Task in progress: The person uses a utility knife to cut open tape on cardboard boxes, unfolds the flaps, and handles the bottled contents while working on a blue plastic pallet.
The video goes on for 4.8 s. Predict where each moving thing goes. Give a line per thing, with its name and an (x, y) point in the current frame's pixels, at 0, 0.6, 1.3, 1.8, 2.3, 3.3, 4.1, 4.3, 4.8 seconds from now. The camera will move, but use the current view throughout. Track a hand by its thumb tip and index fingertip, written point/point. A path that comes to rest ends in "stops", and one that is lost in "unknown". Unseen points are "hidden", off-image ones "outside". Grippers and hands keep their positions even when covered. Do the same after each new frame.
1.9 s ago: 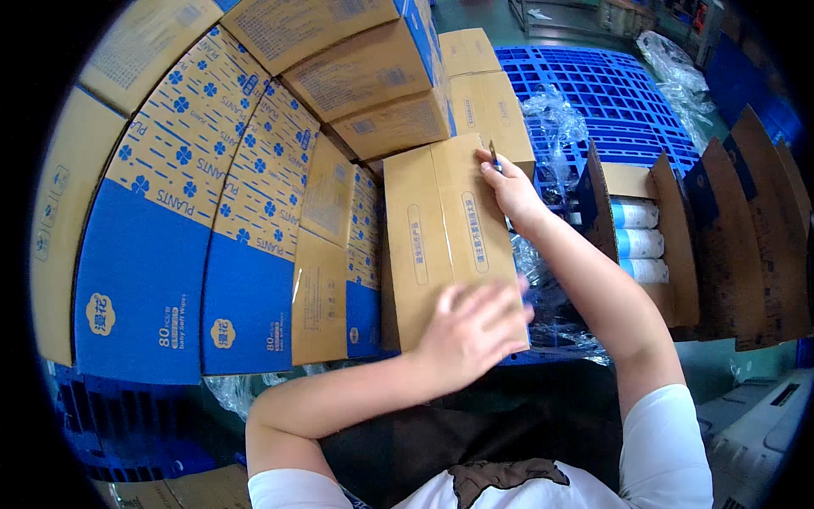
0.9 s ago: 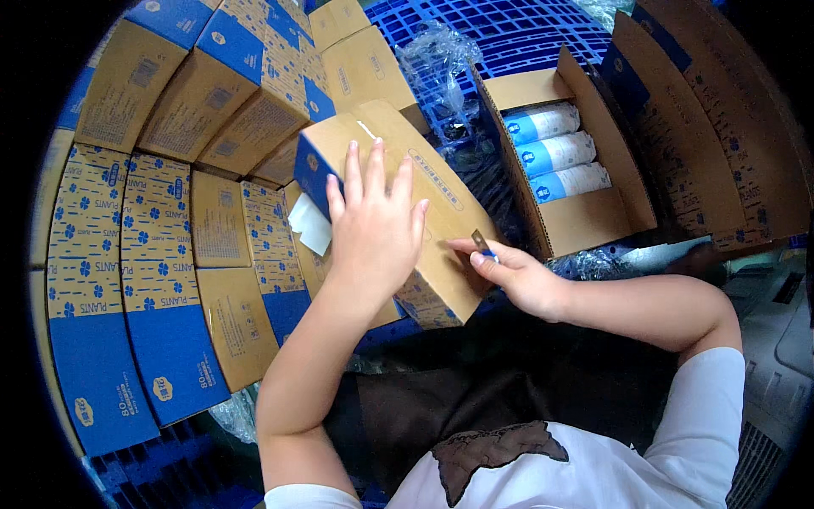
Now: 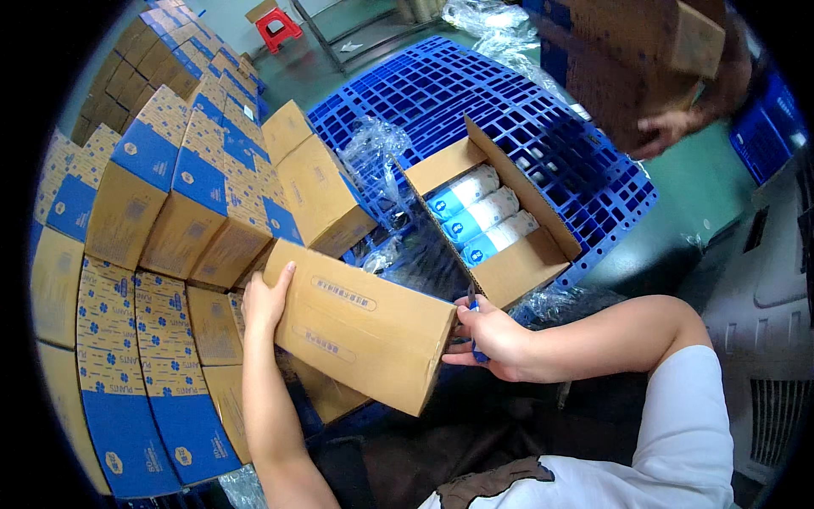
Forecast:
tan and blue cardboard box: (360, 327) (351, 339) (359, 343) (365, 339) (369, 333) (350, 352) (448, 228) (445, 235) (448, 222)
blue utility knife: (476, 328) (463, 346) (463, 365) (423, 347) (422, 340) (382, 307) (518, 202) (513, 204) (520, 202)
left hand: (292, 268)/(267, 280) (265, 302)/(250, 318) (263, 300)/(252, 313) (266, 300)/(255, 315) (270, 299)/(248, 310) (323, 398)/(355, 361) (379, 258)/(430, 242) (390, 262)/(427, 254) (398, 256)/(412, 243)
right hand: (459, 309)/(452, 308) (440, 320)/(440, 353) (432, 350)/(457, 381) (428, 352)/(439, 342) (441, 345)/(444, 337) (375, 314)/(367, 303) (515, 212)/(502, 181) (508, 214)/(493, 196) (512, 208)/(502, 183)

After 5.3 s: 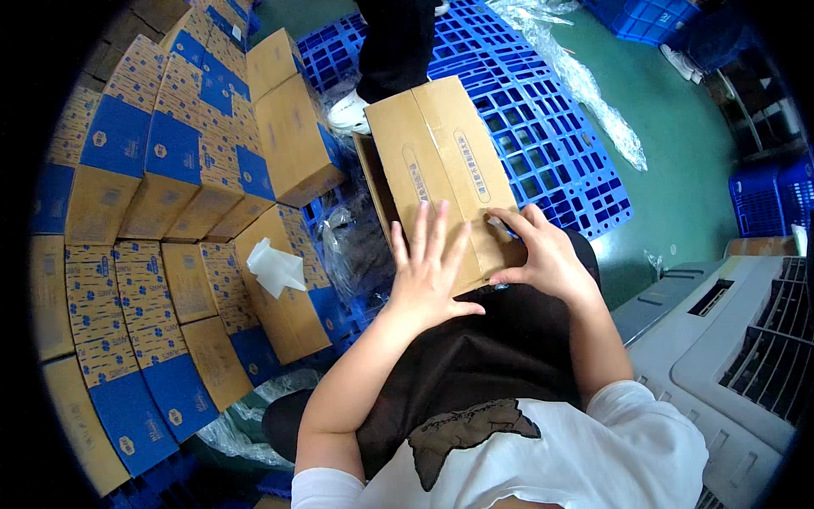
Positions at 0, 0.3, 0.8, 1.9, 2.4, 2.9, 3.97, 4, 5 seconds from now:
tan and blue cardboard box: (445, 181) (448, 178) (440, 181) (441, 182) (449, 184) (463, 175) (482, 175) (504, 173) (607, 125)
blue utility knife: (500, 224) (507, 217) (485, 210) (413, 85) (421, 52) (459, 50) hidden hidden hidden
open cardboard box of bottles: (371, 185) (371, 185) (371, 185) (371, 185) (371, 185) (371, 185) (436, 220) (459, 212) (553, 144)
left hand: (479, 309)/(465, 223) (475, 290)/(466, 232) (468, 286)/(461, 283) (529, 263)/(518, 223) (493, 228)/(462, 201) (554, 244)/(542, 207) (428, 190)/(452, 188) (439, 187)/(460, 188) (308, 316)/(284, 296)
right hand: (498, 278)/(495, 210) (502, 276)/(501, 207) (478, 224)/(488, 191) (415, 87)/(408, 88) (432, 82)/(412, 82) (462, 50)/(457, 42) (523, 141)/(508, 151) (535, 139)/(523, 147) (445, 35)/(437, 31)

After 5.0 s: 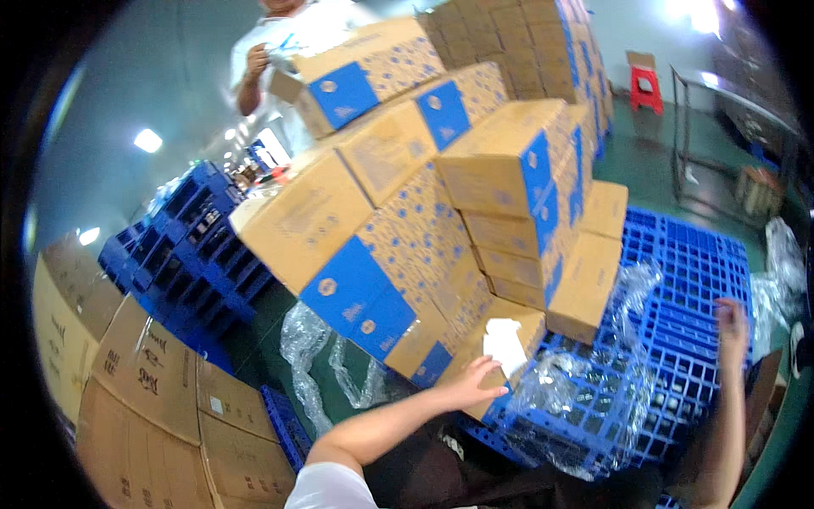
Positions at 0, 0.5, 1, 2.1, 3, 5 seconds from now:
blue utility knife: hidden (531, 335) hidden (660, 338) (660, 462) (651, 442)
tan and blue cardboard box: (505, 155) (505, 155) (505, 155) (582, 272) (601, 418) (595, 412)
left hand: (504, 393)/(500, 365) (252, 267)/(241, 266) (518, 337)/(509, 308) (556, 284)/(535, 242) (584, 475)/(607, 442) (561, 399)/(537, 372)
right hand: (720, 311)/(719, 304) (506, 344)/(497, 348) (511, 172)/(561, 142) (635, 332)/(636, 318) (662, 452)/(661, 452) (660, 450)/(657, 443)

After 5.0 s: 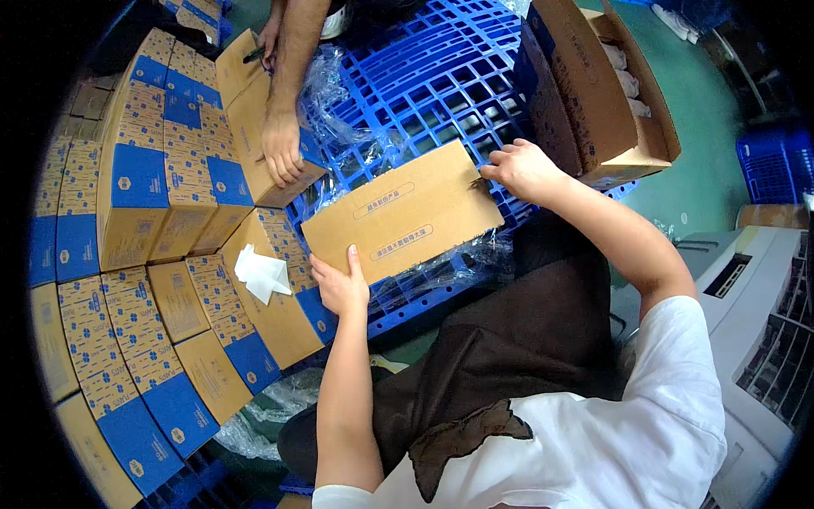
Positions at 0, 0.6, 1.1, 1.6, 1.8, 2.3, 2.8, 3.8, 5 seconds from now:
blue utility knife: (485, 179) (501, 193) (513, 204) (516, 208) (509, 205) (502, 196) (505, 198) (502, 194) (503, 203)
left hand: (353, 248)/(309, 256) (378, 237)/(343, 219) (456, 180)/(475, 176) (459, 178)/(475, 172) (464, 184)/(472, 178) (447, 174)/(449, 159) (465, 184)/(469, 175) (462, 175)/(471, 152) (330, 211)/(323, 210)
right hand: (502, 176)/(492, 173) (523, 166)/(524, 161) (476, 204)/(507, 196) (475, 200)/(509, 201) (467, 203)/(503, 200) (465, 202)/(495, 195) (465, 200)/(498, 197) (464, 199)/(495, 193) (467, 188)/(503, 199)

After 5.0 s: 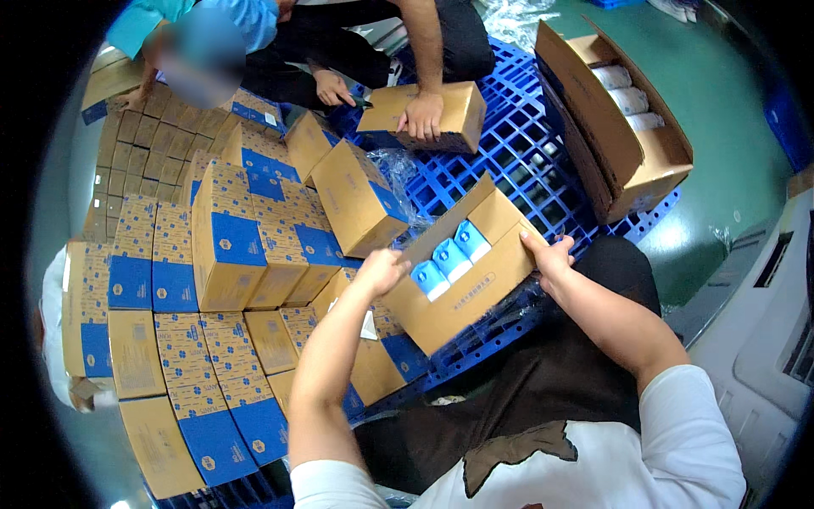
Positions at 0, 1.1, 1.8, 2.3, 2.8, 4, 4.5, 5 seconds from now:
blue utility knife: (561, 242) (550, 332) (534, 313) (491, 245) (588, 151) outside (366, 316) (406, 272)
tan and blue cardboard box: (460, 267) (477, 283) (471, 280) (474, 274) (479, 196) (635, 72) stops
tan and blue cardboard box: (375, 346) (375, 346) (375, 346) (375, 346) (375, 346) (375, 346) (347, 345) (346, 345)
white tissue sheet: (366, 324) (366, 324) (366, 324) (366, 324) (366, 324) (366, 324) (343, 321) (487, 368)
left hand: (411, 264)/(406, 264) (490, 267)/(523, 238) (489, 246)/(504, 219) (474, 317)/(457, 296) (447, 289)/(425, 250) (497, 339)/(480, 314) (402, 390)/(383, 378) (397, 388)/(388, 387)
right hand: (526, 233)/(562, 238) (550, 321)/(545, 325) (521, 320)/(525, 315) (509, 246)/(505, 240) (601, 164)/(590, 148) (519, 8)/outside (373, 318)/(356, 301) (412, 283)/(410, 272)

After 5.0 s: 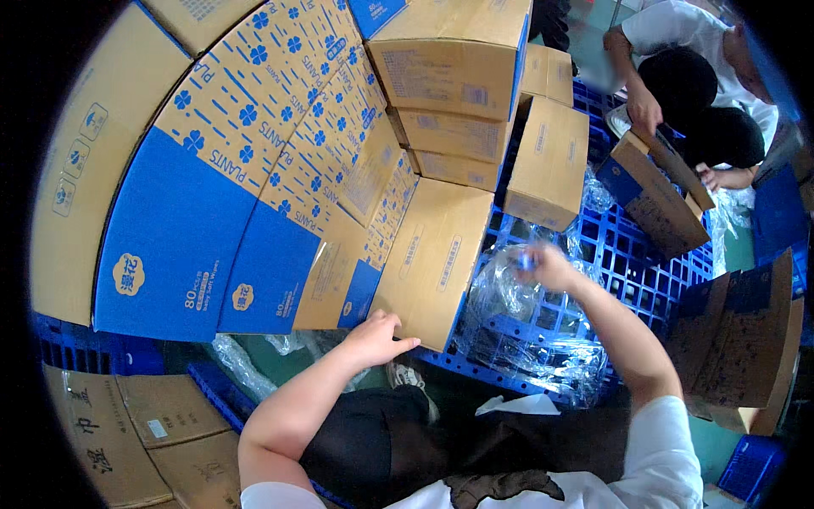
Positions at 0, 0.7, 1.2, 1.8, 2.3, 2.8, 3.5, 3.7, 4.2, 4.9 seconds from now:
blue utility knife: (527, 261) (524, 236) (592, 341) (599, 352) (591, 350) (590, 354) (589, 355) (588, 356) (576, 390) (606, 334)
tan and blue cardboard box: (430, 263) (441, 283) (502, 306) (512, 320) (512, 321) (513, 320) (510, 324) (510, 325) (512, 328) (514, 321)
left hand: (418, 344)/(396, 327) (405, 313)/(423, 328) (427, 326)/(407, 320) (443, 348)/(431, 267) (441, 353)/(426, 267) (440, 354)/(423, 268) (438, 351)/(429, 266) (434, 350)/(430, 264) (434, 350)/(434, 265) (443, 344)/(435, 264)
right hand: (523, 275)/(526, 263) (503, 234)/(523, 227) (578, 330)/(589, 332) (599, 346)/(597, 349) (593, 341)/(590, 349) (593, 344)/(590, 350) (587, 358)/(584, 359) (584, 358)/(582, 356) (574, 395)/(574, 397) (602, 348)/(606, 344)

